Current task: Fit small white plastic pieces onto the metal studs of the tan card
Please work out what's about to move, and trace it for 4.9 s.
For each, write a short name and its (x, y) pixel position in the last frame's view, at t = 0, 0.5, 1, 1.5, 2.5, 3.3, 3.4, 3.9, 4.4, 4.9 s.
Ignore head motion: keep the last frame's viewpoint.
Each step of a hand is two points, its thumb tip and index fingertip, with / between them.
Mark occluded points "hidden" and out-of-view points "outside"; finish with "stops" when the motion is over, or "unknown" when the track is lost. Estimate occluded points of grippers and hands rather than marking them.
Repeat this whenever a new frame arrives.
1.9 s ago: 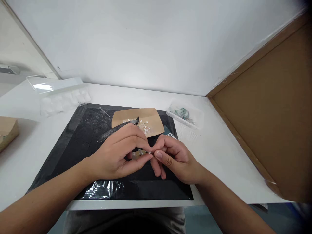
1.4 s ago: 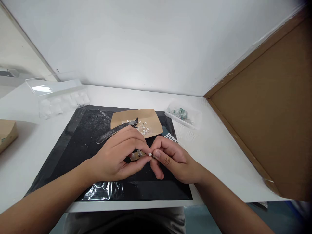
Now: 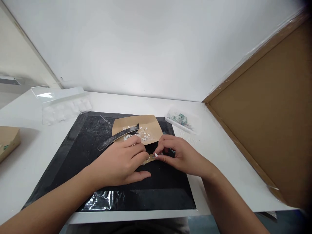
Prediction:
small metal stud with white cap: (161, 154) (161, 154) (162, 154) (161, 149) (154, 161) (152, 163) (153, 161) (152, 154) (150, 153) (148, 151)
left hand: (150, 172)/(146, 159) (147, 167)/(142, 158) (145, 163)/(143, 158) (146, 163)/(143, 157) (148, 160)/(155, 160) (148, 162)/(153, 163) (148, 160)/(153, 160) (146, 155)/(153, 152) (146, 154)/(152, 151) (144, 152)/(148, 151)
right hand: (157, 155)/(156, 156) (157, 156)/(155, 157) (159, 159)/(156, 152) (161, 148)/(162, 149) (152, 163)/(152, 166) (152, 163)/(153, 165) (152, 160)/(153, 163) (152, 154)/(152, 157) stops

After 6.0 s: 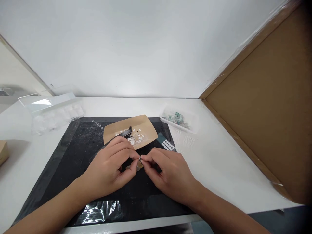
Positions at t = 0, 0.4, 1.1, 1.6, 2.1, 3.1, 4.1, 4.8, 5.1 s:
left hand: (136, 160)/(141, 159) (134, 162)/(138, 164) (134, 163)/(138, 167) (139, 163)/(139, 166) (141, 164)/(142, 164) (133, 158)/(138, 158) (138, 164)/(141, 165) (137, 164)/(141, 165) (136, 165)/(139, 162)
right hand: (145, 160)/(148, 166) (144, 163)/(148, 169) (142, 165)/(144, 169) (141, 165)/(142, 167) (145, 161)/(144, 163) (144, 157)/(143, 161) (145, 161)/(143, 164) stops

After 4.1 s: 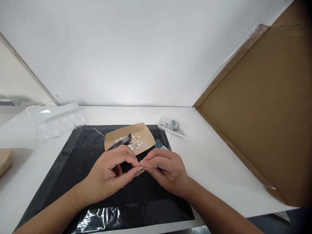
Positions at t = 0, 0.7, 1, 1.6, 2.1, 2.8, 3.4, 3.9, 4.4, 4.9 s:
small metal stud with white cap: (141, 167) (141, 167) (141, 166) (138, 170) (138, 174) (140, 168) (140, 162) (139, 163) (137, 164) (136, 165)
left hand: (137, 168)/(141, 169) (136, 169)/(140, 169) (135, 169)/(138, 166) (134, 171)/(138, 172) (131, 172)/(134, 177) (134, 167)/(137, 168) (136, 165)/(140, 164) (136, 165)/(139, 167) (134, 166)/(136, 169) (133, 169)/(135, 171)
right hand: (144, 165)/(142, 168) (143, 165)/(143, 168) (142, 165)/(143, 168) (141, 169)/(140, 172) (139, 181)/(137, 175) (142, 167)/(142, 167) (144, 164)/(141, 163) (143, 164)/(141, 163) (140, 166)/(139, 165) (139, 167)/(138, 167)

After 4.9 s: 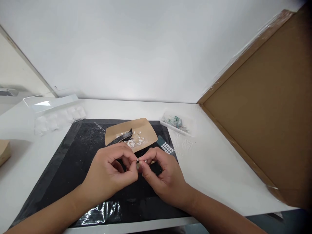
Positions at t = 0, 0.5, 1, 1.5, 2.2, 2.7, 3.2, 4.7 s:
small metal stud with white cap: (138, 161) (141, 162) (141, 164) (149, 157) (154, 158) (155, 158) (154, 158) hidden
left hand: (134, 165)/(136, 167) (139, 165)/(139, 168) (140, 167)/(139, 168) (137, 159)/(144, 158) (143, 174)/(145, 164) (133, 151)/(133, 153) (130, 146)/(132, 146) (130, 154)/(137, 144)
right hand: (141, 163)/(139, 163) (142, 161)/(142, 163) (143, 163)/(140, 162) (153, 158)/(149, 156) (157, 156)/(155, 157) (156, 159)/(154, 160) (153, 161)/(155, 160) (143, 162)/(146, 163)

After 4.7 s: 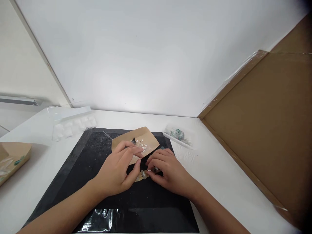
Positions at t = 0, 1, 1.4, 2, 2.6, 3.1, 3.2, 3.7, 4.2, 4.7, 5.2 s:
tan card strip with studs: (143, 175) (151, 174) (151, 174) (148, 173) stops
left hand: (137, 161)/(144, 153) (147, 178)/(151, 164) (145, 175)/(151, 164) (142, 170)/(151, 168) (147, 174)/(154, 175) (144, 171)/(150, 172) (144, 172)/(150, 174) (143, 174)/(150, 176) (143, 171)/(152, 170) (143, 168)/(152, 167) (144, 171)/(151, 167)
right hand: (148, 171)/(150, 172) (168, 148)/(167, 148) (186, 131)/(187, 132) (146, 171)/(146, 173) (149, 174)/(151, 175) (147, 182)/(152, 179) (147, 184)/(152, 180) (150, 175)/(148, 174) (154, 172)/(152, 169) (153, 171)/(153, 173) (153, 170)/(151, 173)

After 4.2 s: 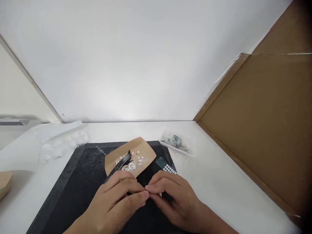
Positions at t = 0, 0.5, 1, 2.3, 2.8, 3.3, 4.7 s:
left hand: (138, 195)/(148, 194) (139, 190)/(148, 191) (140, 194)/(147, 190) (140, 191)/(148, 190) (140, 191)/(146, 192) (140, 191)/(147, 193) (137, 196)/(139, 201)
right hand: (151, 194)/(148, 192) (151, 192)/(150, 197) (150, 191)/(148, 197) (148, 193)/(149, 194) (150, 193)/(151, 199) (150, 193)/(150, 196) (146, 200)/(148, 200)

